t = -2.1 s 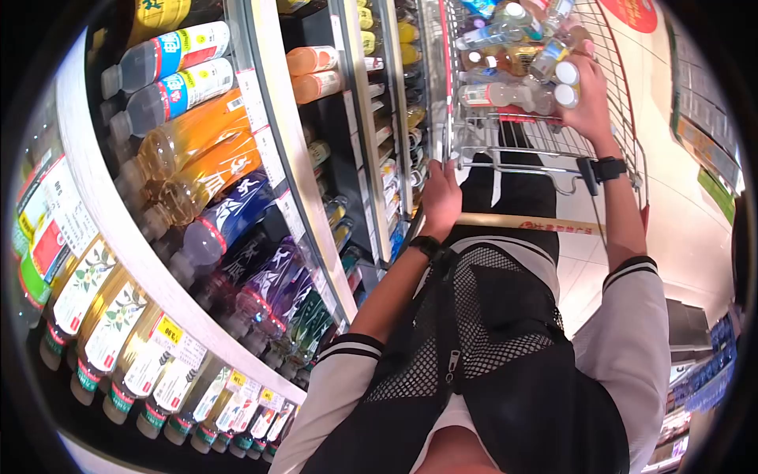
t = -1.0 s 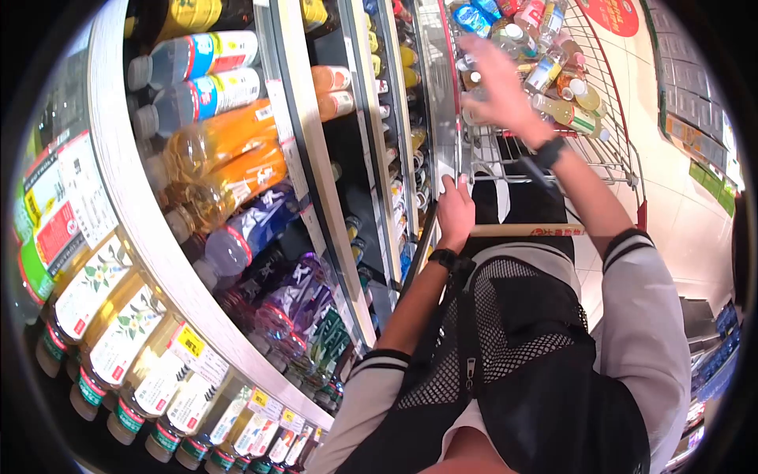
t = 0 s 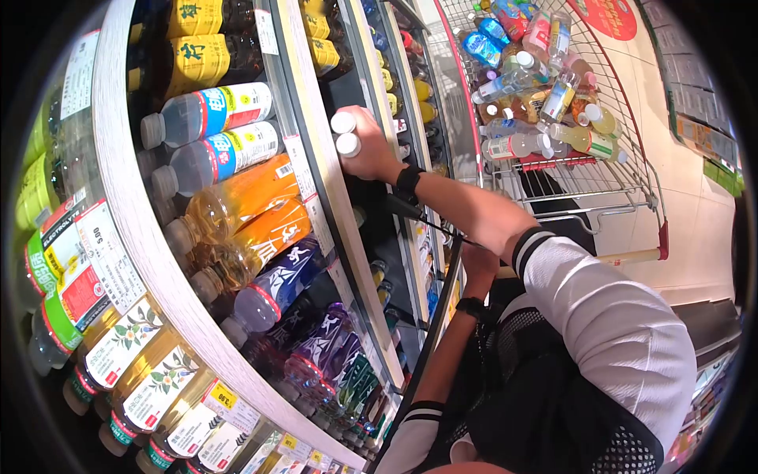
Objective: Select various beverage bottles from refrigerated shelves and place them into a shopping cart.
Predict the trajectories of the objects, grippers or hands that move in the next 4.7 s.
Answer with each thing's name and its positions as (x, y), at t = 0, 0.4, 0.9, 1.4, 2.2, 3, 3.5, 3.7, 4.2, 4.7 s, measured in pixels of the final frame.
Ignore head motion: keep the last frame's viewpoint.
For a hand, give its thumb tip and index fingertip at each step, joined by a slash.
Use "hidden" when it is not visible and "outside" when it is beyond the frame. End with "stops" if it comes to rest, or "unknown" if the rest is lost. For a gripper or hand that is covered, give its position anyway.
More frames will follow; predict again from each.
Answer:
red-trimmed wire shopping cart: (559, 133) (562, 123) (564, 117) (567, 117) (559, 118) (552, 116) (549, 94) (546, 78) (528, 21) outside
pair of peach drink bottles: (351, 134) (441, 86) (495, 121) (508, 114) outside stops
left hand: (500, 232)/(492, 228) (486, 218)/(477, 222) (488, 217)/(481, 221) (488, 218)/(478, 222) (485, 233)/(485, 241) (473, 224)/(472, 237) (467, 199)/(465, 215) (460, 180)/(458, 196) (433, 116)/(435, 137) (422, 87)/(425, 108)
right hand: (335, 148)/(338, 118) (424, 103)/(429, 63) (502, 129)/(490, 101) (505, 112)/(513, 92) (651, 230)/(650, 230) (646, 229)/(647, 232) (648, 213)/(650, 213) (646, 194)/(649, 195) (639, 135)/(639, 139) (635, 101)/(633, 105)

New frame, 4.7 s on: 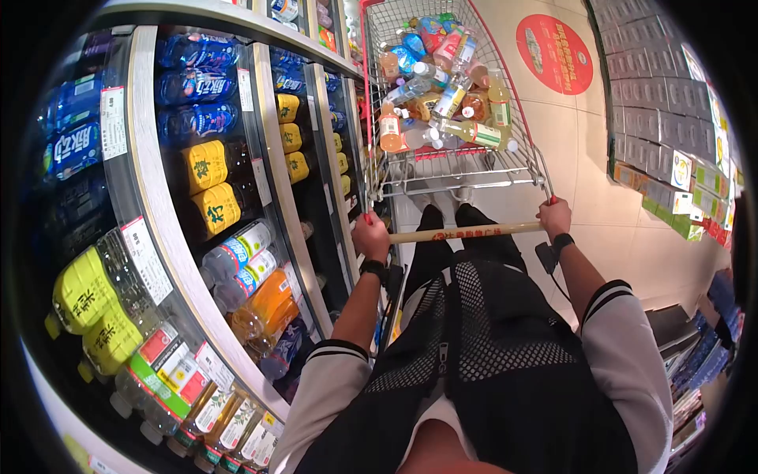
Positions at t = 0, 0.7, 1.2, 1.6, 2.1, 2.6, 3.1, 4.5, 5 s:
red-trimmed wire shopping cart: (448, 116) (450, 112) (478, 95) (485, 97) (483, 102) (498, 105) (496, 107) (503, 106) (503, 106)
yellow-label iced tea bottle: (291, 137) (291, 137) (291, 137) (291, 137) (291, 137) (291, 137) (291, 137) (301, 145) (301, 153)
yellow-label iced tea bottle: (297, 167) (297, 167) (297, 167) (297, 167) (297, 167) (297, 167) (297, 167) (306, 179) (307, 183)
left hand: (371, 205)/(371, 219) (381, 207)/(385, 220) (446, 203)/(448, 215) (446, 203)/(447, 213) (421, 199)/(421, 208) (428, 191)/(424, 198) (433, 188)/(431, 198) (310, 176)/(301, 178) (308, 173)/(300, 182)
right hand: (544, 202)/(542, 205) (555, 193)/(554, 192) (597, 153)/(594, 152) (597, 169)/(596, 168) (582, 195)/(581, 197) (584, 202)/(584, 203) (588, 195)/(588, 197) (273, 156)/(270, 145) (288, 166)/(269, 150)

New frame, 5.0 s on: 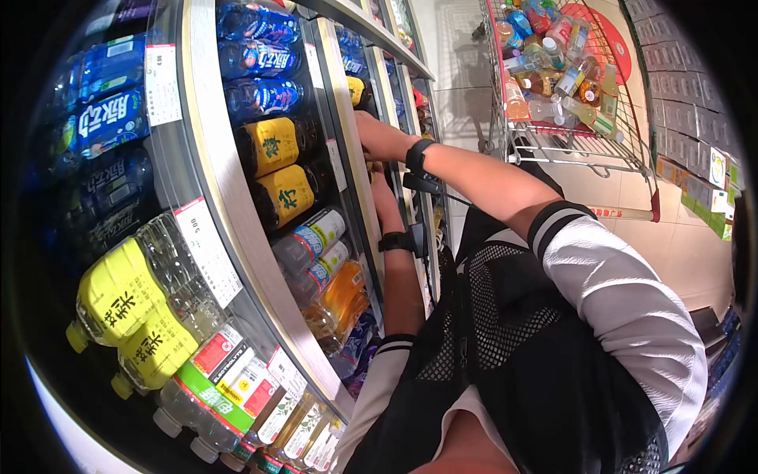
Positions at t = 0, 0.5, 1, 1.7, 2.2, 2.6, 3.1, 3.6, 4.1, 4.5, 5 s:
red-trimmed wire shopping cart: (563, 101) (563, 101) (563, 101) (563, 101) (563, 101) (557, 99) (553, 85) (552, 80) (549, 56) (551, 37) (545, 21)
yellow-label iced tea bottle: (365, 137) (368, 154) (404, 132) (534, 110) (477, 2) stops
yellow-label iced tea bottle: (370, 169) (375, 188) (388, 204) (474, 144) (539, 117) (552, 125) (509, 26) stops
left hand: (376, 158)/(365, 169) (398, 181)/(372, 183) (414, 206)/(391, 183) (534, 150)/(517, 100) (572, 119)/(587, 93) (557, 127)/(560, 102) (508, 155)/(505, 166) (511, 143)/(502, 153) (516, 101)/(506, 114) (521, 77)/(512, 91) (510, 55)/(500, 67)
right hand: (356, 149)/(336, 132) (386, 171)/(365, 140) (451, 148)/(442, 116) (596, 99)/(587, 105) (635, 104)/(630, 102) (643, 192)/(649, 193) (643, 189)/(642, 188) (644, 179)/(643, 178) (650, 153)/(648, 149) (659, 127)/(656, 124) (656, 110)/(653, 106)

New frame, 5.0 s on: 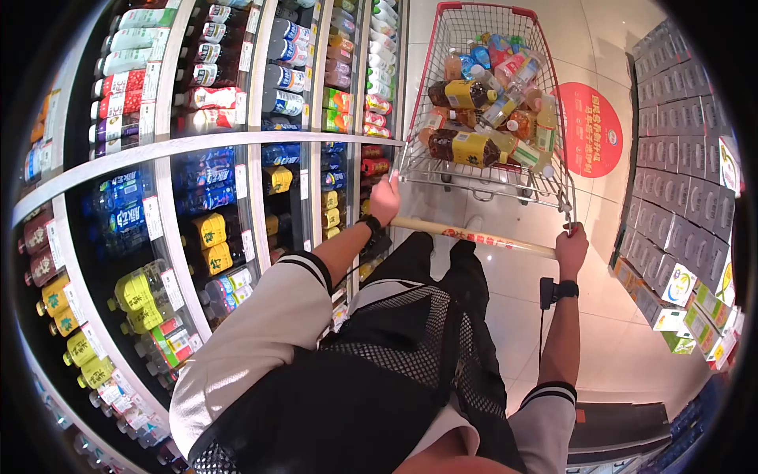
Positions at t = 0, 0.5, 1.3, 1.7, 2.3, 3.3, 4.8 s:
red-trimmed wire shopping cart: (488, 116) (470, 106) (441, 90) (446, 103) (452, 114) (448, 78) (429, 42)
left hand: (396, 172)/(392, 179) (368, 140)/(365, 150) (359, 141)/(360, 152) (363, 141)/(362, 153) (364, 143)/(363, 154) (361, 119)/(361, 131) (348, 86)/(350, 102)
right hand: (567, 232)/(567, 226) (533, 213)/(533, 209) (541, 174)/(538, 173) (541, 174)/(540, 172) (541, 174)/(541, 173) (542, 142)/(540, 142) (531, 102)/(531, 105)

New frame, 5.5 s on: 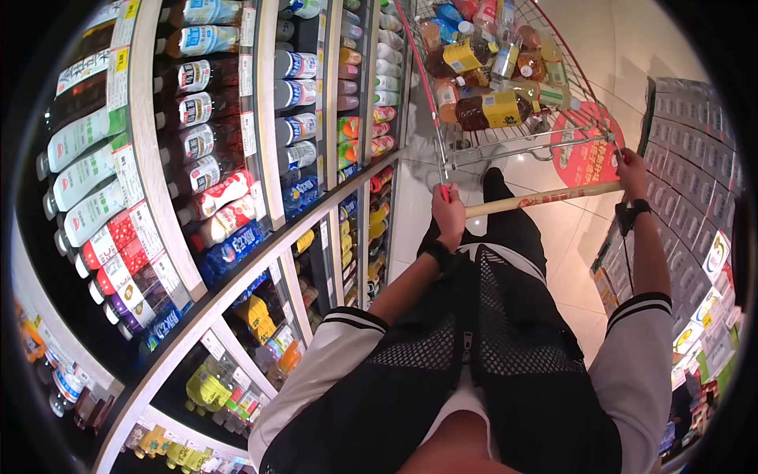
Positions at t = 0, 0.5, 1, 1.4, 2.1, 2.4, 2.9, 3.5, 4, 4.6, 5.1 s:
red-trimmed wire shopping cart: (497, 85) (509, 79) (503, 80) (495, 88) (496, 70) (505, 61) (518, 41) (528, 42) stops
cloudy drink bottle with blue-white label: (297, 65) (297, 65) (297, 65) (297, 65) (297, 65) (297, 65) (297, 65) (299, 79) (302, 70) (310, 55) (322, 54)
cloudy drink bottle with blue-white label: (297, 94) (297, 94) (297, 94) (297, 94) (297, 94) (297, 94) (297, 94) (300, 116) (305, 99) (301, 87) (318, 90)
left hand: (453, 183)/(451, 187) (477, 180)/(472, 175) (449, 183)/(447, 177) (404, 177)/(404, 168) (383, 138)/(384, 141) (396, 112)/(397, 110) (415, 75)/(413, 76) (317, 94)/(307, 97) (295, 83)/(303, 91) (299, 66)/(284, 74) (325, 83)/(286, 77)
right hand: (616, 149)/(616, 151) (633, 133)/(634, 132) (620, 161)/(619, 157) (588, 192)/(587, 189) (569, 191)/(568, 186) (580, 174)/(580, 170) (556, 74)/(573, 59) (295, 73)/(273, 56) (286, 73)/(273, 51) (298, 59)/(300, 29) (297, 57)/(319, 34)

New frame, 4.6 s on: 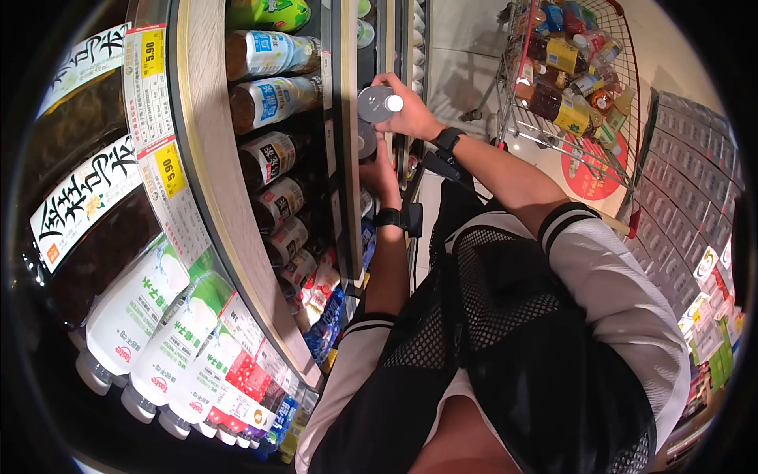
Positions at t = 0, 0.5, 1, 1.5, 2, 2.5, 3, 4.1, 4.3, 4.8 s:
red-trimmed wire shopping cart: (568, 92) (568, 92) (568, 92) (568, 92) (568, 92) (570, 83) (569, 80) (573, 66) (574, 58) (578, 41)
cloudy drink bottle with blue-white label: (377, 104) (383, 99) (420, 96) (604, 102) (608, 111) (625, 90) stops
cloudy drink bottle with blue-white label: (366, 141) (378, 139) (380, 144) (475, 99) (570, 99) (569, 73) stops
left hand: (380, 129)/(355, 132) (401, 143)/(355, 133) (404, 148)/(373, 128) (532, 126)/(526, 79) (595, 122)/(617, 99) (534, 127)/(525, 98) (523, 133)/(496, 120) (531, 115)/(503, 104) (533, 109)/(505, 97) (541, 77)/(514, 70)
right hand: (376, 119)/(377, 80) (371, 113)/(392, 84) (427, 104)/(456, 76) (627, 105)/(631, 107) (648, 148)/(649, 143) (630, 201)/(630, 197) (632, 200)/(630, 199) (644, 185)/(645, 186) (648, 177)/(650, 178) (656, 157)/(657, 158)

